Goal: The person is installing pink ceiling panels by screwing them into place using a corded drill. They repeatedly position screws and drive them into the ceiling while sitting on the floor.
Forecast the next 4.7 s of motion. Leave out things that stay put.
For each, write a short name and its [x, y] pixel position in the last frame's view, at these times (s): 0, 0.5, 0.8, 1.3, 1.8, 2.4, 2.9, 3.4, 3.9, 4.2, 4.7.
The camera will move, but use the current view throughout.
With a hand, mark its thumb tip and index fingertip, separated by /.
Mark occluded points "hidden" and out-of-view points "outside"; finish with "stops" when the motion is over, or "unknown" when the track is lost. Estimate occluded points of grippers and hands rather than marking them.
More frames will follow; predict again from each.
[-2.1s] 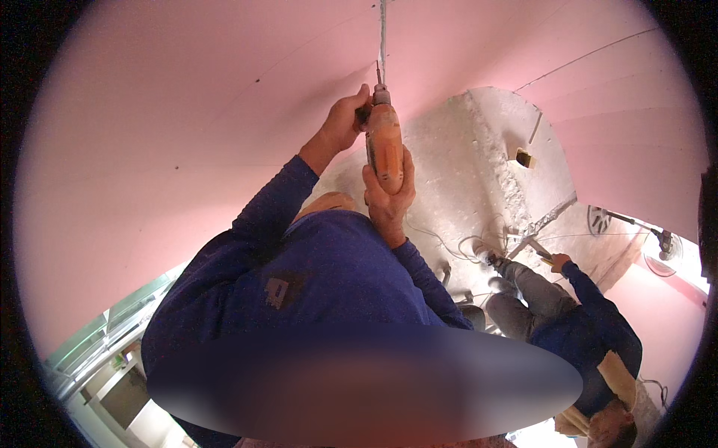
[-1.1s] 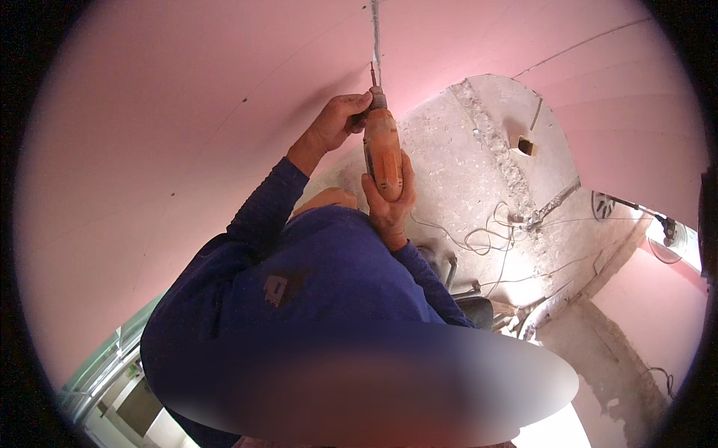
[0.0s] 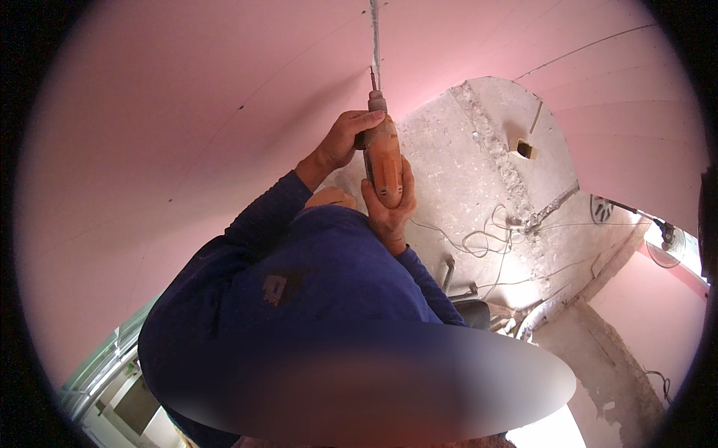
orange corded drill: [383, 157] [382, 155] [384, 153] [384, 149] [384, 148] [384, 146] stops
left hand: [378, 112]/[390, 125] [377, 110]/[389, 122] [377, 108]/[388, 121] [377, 104]/[389, 117] [378, 104]/[390, 113] [378, 102]/[388, 111] [378, 100]/[389, 110] stops
right hand: [367, 183]/[400, 157] [368, 181]/[399, 155] [366, 177]/[400, 152] [368, 173]/[402, 146] [367, 174]/[402, 147] [366, 172]/[400, 144] [367, 169]/[403, 143] stops

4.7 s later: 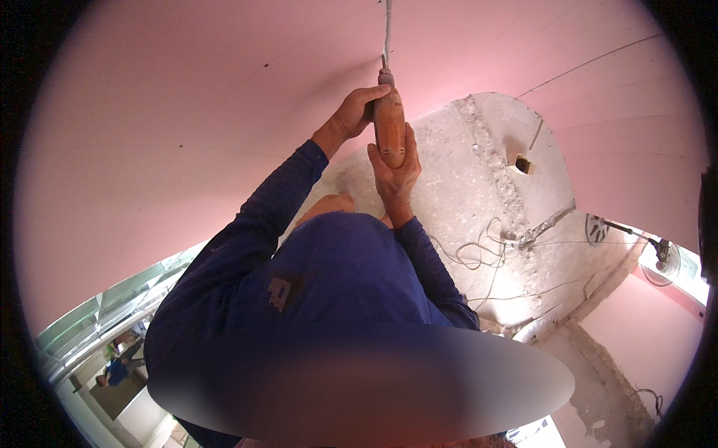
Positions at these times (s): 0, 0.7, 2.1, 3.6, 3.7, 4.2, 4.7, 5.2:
orange corded drill: [389, 125] [409, 174] hidden [410, 184] [409, 176] [399, 172] [389, 162] [390, 157]
left hand: [386, 83]/[395, 94] [364, 123]/[369, 127] [370, 122]/[367, 124] [375, 116]/[380, 119] [373, 113]/[379, 115] [370, 109]/[376, 112] [368, 100]/[373, 102] [374, 96]/[380, 99]
right hand: [373, 146]/[407, 124] [402, 198]/[421, 174] unknown

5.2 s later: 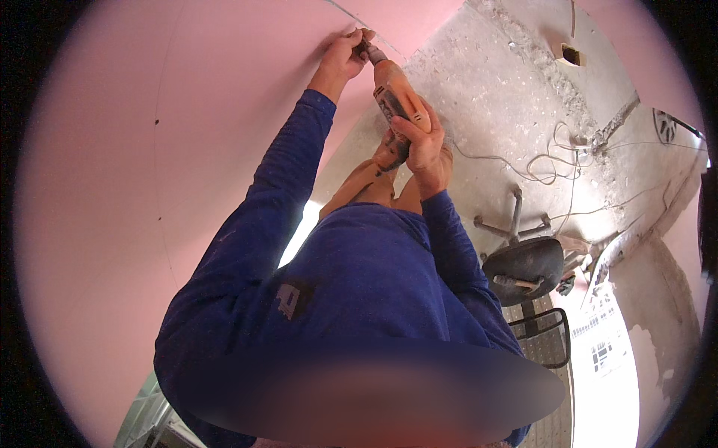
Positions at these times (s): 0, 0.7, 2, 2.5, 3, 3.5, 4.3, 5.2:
left hand: [358, 29]/[367, 30] [358, 27]/[363, 26] [355, 26]/[366, 26] [356, 27]/[366, 26] [353, 43]/[364, 43] [352, 45]/[362, 44] stops
right hand: [395, 118]/[408, 95] [388, 111]/[404, 88] [393, 106]/[408, 83] [392, 103]/[408, 79] stops

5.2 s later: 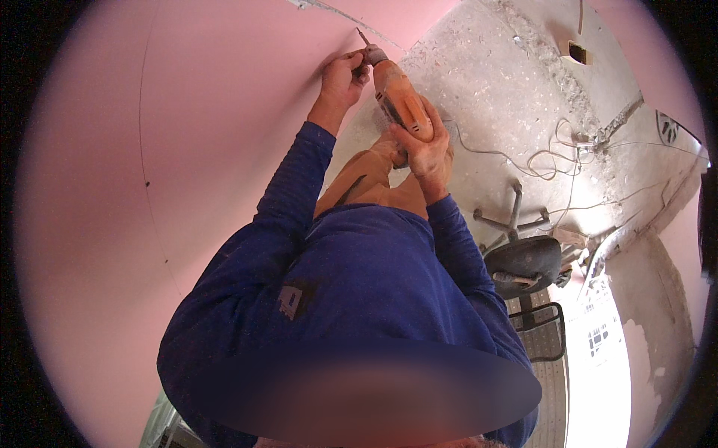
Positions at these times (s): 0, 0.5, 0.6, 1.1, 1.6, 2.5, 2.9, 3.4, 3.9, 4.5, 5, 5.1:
orange corded drill: [402, 99] [401, 98] [400, 97] [398, 92] [397, 88] [397, 82] [400, 78] [405, 75] [487, 160] [469, 198] [414, 238] [418, 235]
left hand: [357, 54]/[366, 51] [357, 54]/[366, 51] [357, 54]/[366, 51] [355, 54]/[367, 50] [351, 63]/[361, 62] [348, 120]/[358, 117] [351, 138]/[360, 135] [346, 158]/[353, 152] [369, 127]/[368, 121] [382, 173]/[391, 175] [363, 177]/[372, 177] [364, 178]/[373, 176]
right hand: [392, 127]/[413, 100] [391, 126]/[413, 97] [391, 125]/[413, 97] [390, 121]/[413, 91] [390, 117]/[415, 83] [393, 111]/[416, 76] [395, 108]/[415, 67] [404, 104]/[420, 69] [484, 174]/[491, 155] [473, 222]/[477, 193] [432, 259]/[425, 227] [433, 257]/[427, 224]

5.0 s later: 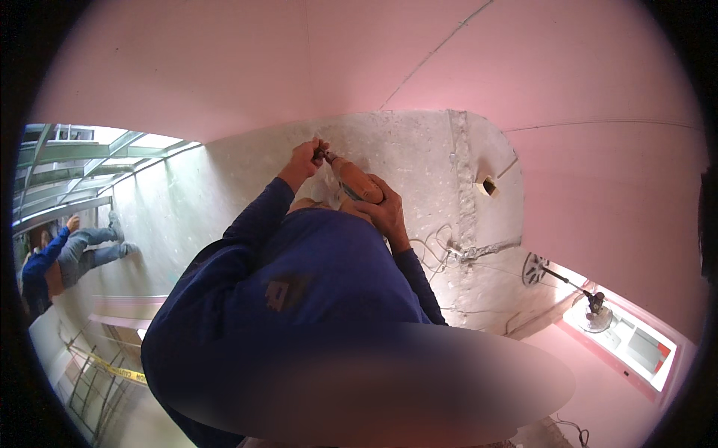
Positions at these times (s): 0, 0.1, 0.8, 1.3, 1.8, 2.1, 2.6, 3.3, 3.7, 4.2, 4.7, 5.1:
orange corded drill: [355, 179] [358, 179] [386, 156] [389, 133] [388, 126] stops
left hand: [315, 136]/[322, 140] [315, 136]/[323, 140] [346, 115]/[351, 122] [378, 93]/[380, 100] [394, 94]/[391, 99] [394, 92]/[391, 97] [394, 91]/[391, 96] [357, 58]/[355, 53] stops
right hand: [358, 206]/[367, 177] [360, 204]/[370, 176] [386, 177]/[395, 157] [384, 145]/[396, 136] [379, 133]/[391, 129] stops

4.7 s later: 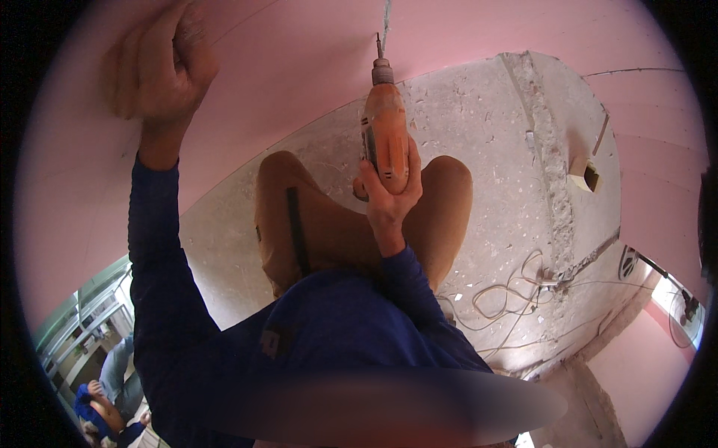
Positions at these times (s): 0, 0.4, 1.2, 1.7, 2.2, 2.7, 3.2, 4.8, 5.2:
orange corded drill: [386, 133] [386, 133] [386, 132] [385, 129] [386, 122] [384, 117] [382, 116] [366, 137] [368, 129]
left hand: [188, 15]/[175, 6] [184, 16]/[169, 11] [185, 17]/[171, 9] [184, 15]/[173, 6] [191, 12]/[181, 2] [185, 15]/[185, 5] outside [273, 79]/[277, 66] [307, 115]/[309, 105]
right hand: [366, 163]/[401, 133] [366, 162]/[403, 133] [365, 162]/[406, 132] [363, 161]/[403, 131] [363, 151]/[405, 121] [364, 145]/[403, 116] [363, 145]/[403, 117] [353, 164]/[382, 131] [357, 153]/[376, 128]

